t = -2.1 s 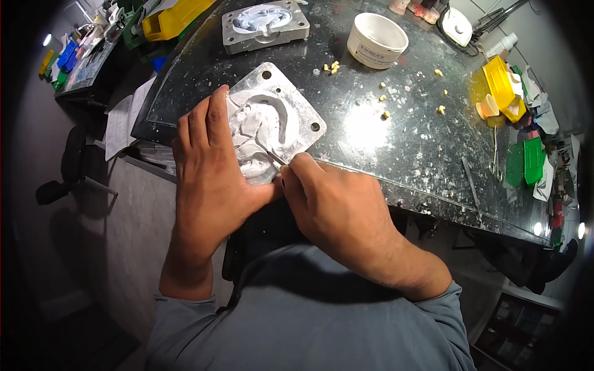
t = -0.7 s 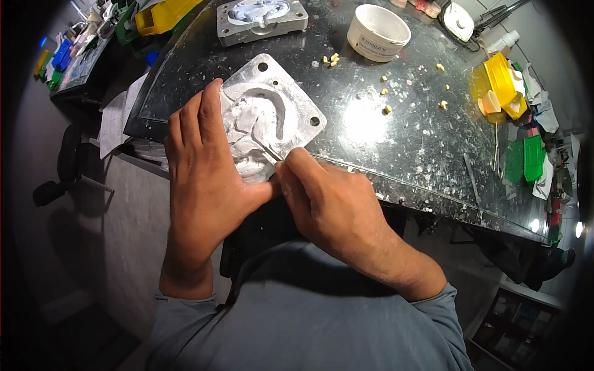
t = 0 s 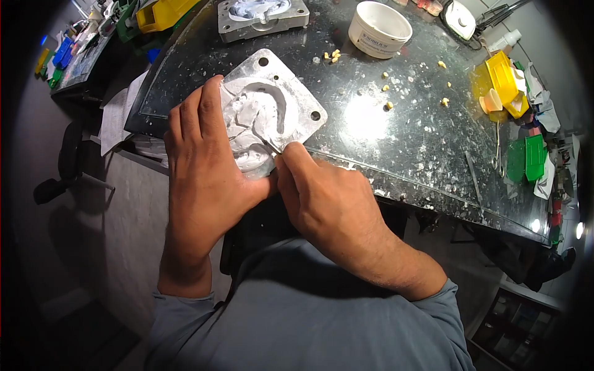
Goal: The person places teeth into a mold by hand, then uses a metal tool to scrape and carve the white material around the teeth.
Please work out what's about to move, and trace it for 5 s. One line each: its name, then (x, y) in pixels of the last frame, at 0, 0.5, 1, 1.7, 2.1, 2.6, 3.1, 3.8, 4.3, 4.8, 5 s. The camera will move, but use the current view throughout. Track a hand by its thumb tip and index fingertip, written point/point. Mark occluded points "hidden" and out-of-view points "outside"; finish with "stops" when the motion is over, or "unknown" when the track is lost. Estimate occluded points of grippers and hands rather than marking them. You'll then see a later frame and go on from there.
square metal dental mold with white plaster: (263, 113) (263, 113) (262, 114) (245, 127) (245, 129) (245, 129) stops
wooden-handled carving knife: (278, 153) (281, 157) (284, 162) (280, 150) (271, 141) (290, 139) (269, 140) (271, 146) (270, 141) (309, 164) (310, 165)
left hand: (264, 157)/(219, 73) (260, 161)/(218, 73) (261, 160)/(219, 73) (269, 181)/(173, 94) (260, 178)/(189, 94) (261, 178)/(189, 94) (259, 180)/(191, 94) (255, 181)/(192, 95) (255, 181)/(192, 95) (253, 178)/(194, 94) (250, 177)/(192, 95)
right hand: (279, 173)/(296, 167) (289, 174)/(299, 168) (285, 179)/(302, 175) (296, 173)/(269, 143) (291, 159)/(249, 136) (286, 154)/(243, 133) (281, 155)/(249, 133) (284, 159)/(251, 133) (281, 156)/(256, 136) (297, 175)/(287, 154) (305, 182)/(297, 158)

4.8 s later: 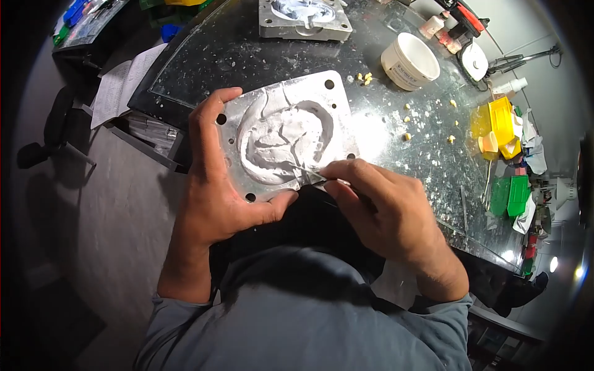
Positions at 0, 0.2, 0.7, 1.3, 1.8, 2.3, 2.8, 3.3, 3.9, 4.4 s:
square metal dental mold with white plaster: (285, 137) (285, 136) (288, 138) (291, 143) (299, 152) (273, 149) (265, 122) (309, 134) stops
wooden-handled carving knife: (339, 184) (336, 183) (344, 179) (354, 146) (411, 179) (444, 228) (450, 177) stops
flat steel scalpel: (464, 210) (464, 210) (464, 210) (464, 210) (464, 210) (464, 210) (488, 208) (512, 206) (392, 194) (386, 184)
left hand: (275, 187)/(233, 86) (271, 186)/(231, 87) (265, 195)/(214, 126) (253, 95)/(237, 88) (249, 86)/(250, 69) (222, 90)/(239, 70) (225, 66)/(241, 53) (263, 72)/(266, 56) (265, 76)/(268, 58) (264, 78)/(269, 60)
right hand: (334, 195)/(327, 173) (336, 201)/(332, 177) (340, 185)/(343, 157) (353, 148)/(341, 120) (389, 194)/(376, 160) (433, 185)/(431, 166) (470, 204)/(486, 194) (494, 224)/(494, 216) (344, 173)/(352, 144) (333, 164)/(345, 144)

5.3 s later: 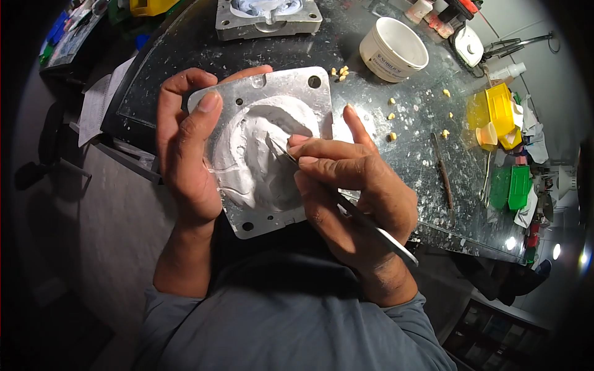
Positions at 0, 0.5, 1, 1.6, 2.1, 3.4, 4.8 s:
flat steel scalpel: (348, 206) (346, 209) (339, 214) (352, 209) (350, 212) (357, 212) (317, 236)
right hand: (303, 178)/(307, 169) (300, 174)/(304, 168) (296, 172)/(299, 170) (299, 182)/(306, 170) (303, 180)/(305, 169) (313, 187)/(321, 183) (285, 198)/(292, 190)

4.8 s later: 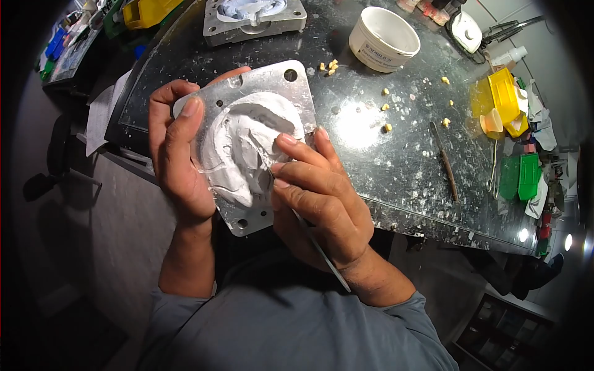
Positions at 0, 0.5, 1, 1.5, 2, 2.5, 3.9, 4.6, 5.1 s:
square metal dental mold with white plaster: (252, 147) (253, 147) (253, 148) (253, 145) (252, 145) (252, 144) (252, 137) (266, 126) (269, 135)
flat steel scalpel: (306, 232) (310, 236) (325, 236) (330, 233) (327, 230) (328, 244) (310, 242) (355, 212) (346, 132)
left hand: (183, 102)/(196, 81) (185, 100)/(195, 78) (186, 100)/(198, 79) (181, 103)/(193, 83) (179, 106)/(195, 85) (178, 105)/(193, 86) (171, 112)/(182, 93) (210, 68)/(226, 62) (245, 59)/(259, 60)
right hand: (271, 194)/(275, 185) (276, 198)/(280, 192) (291, 203)/(296, 195) (293, 200)/(302, 190) (291, 203)/(297, 195) (293, 211)/(297, 207) (284, 197)/(292, 194) (310, 201)/(331, 177) (296, 160)/(320, 144)

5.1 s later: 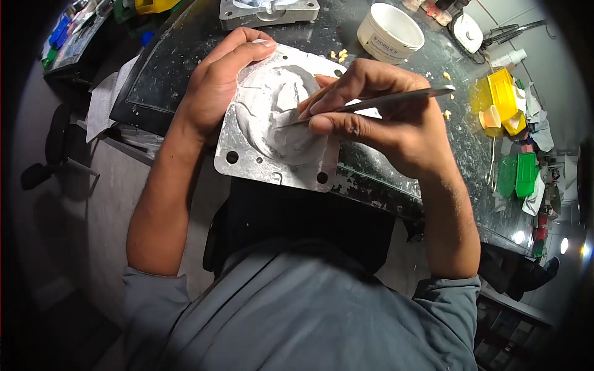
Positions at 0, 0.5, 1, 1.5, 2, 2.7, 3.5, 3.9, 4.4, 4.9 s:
square metal dental mold with white plaster: (281, 114) (281, 116) (281, 116) (283, 117) (278, 124) (272, 124) (285, 160) (300, 129) (302, 125) (303, 122)
flat steel scalpel: (362, 105) (361, 109) (363, 111) (367, 113) (410, 166) (396, 184) (364, 175) (380, 183) (324, 198) (321, 199)
left hand: (263, 40)/(275, 43) (262, 40)/(274, 42) (264, 40)/(274, 45) (261, 41)/(273, 43) (234, 52)/(248, 44) (211, 70)/(216, 61) (244, 121)/(227, 95) (230, 107)/(230, 86) (242, 137)/(233, 112) (241, 139)/(228, 123)
right hand: (314, 129)/(336, 117) (311, 131)/(331, 119) (318, 132)/(327, 120) (316, 131)/(328, 121) (379, 151)/(387, 144) (359, 163)/(376, 147) (328, 150)/(340, 135) (333, 149)/(355, 134) (289, 155)/(300, 137) (289, 171)/(295, 142)

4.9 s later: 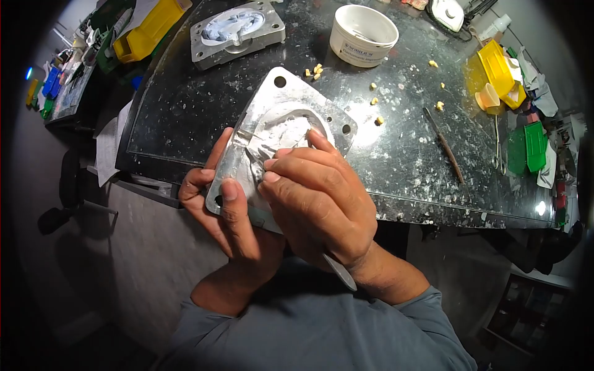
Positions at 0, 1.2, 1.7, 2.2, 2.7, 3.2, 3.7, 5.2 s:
square metal dental mold with white plaster: (282, 152) (284, 151) (285, 151) (283, 151) (295, 150) (295, 148) (294, 147) (292, 144)
flat steel scalpel: (304, 227) (317, 219) (312, 226) (306, 232) (366, 217) (358, 196) (351, 196) (359, 182)
left hand: (226, 181)/(215, 166) (230, 193)/(214, 160) (232, 182)/(216, 166) (224, 179)/(213, 153) (224, 133)/(223, 117) (237, 120)/(240, 104) (237, 121)/(239, 106) (239, 111)/(238, 103)
right hand: (273, 204)/(270, 179) (275, 196)/(280, 180) (276, 203)/(279, 180) (275, 207)/(275, 181) (308, 185)/(315, 167) (308, 162)/(315, 148) (305, 164)/(309, 146) (310, 150)/(315, 139)

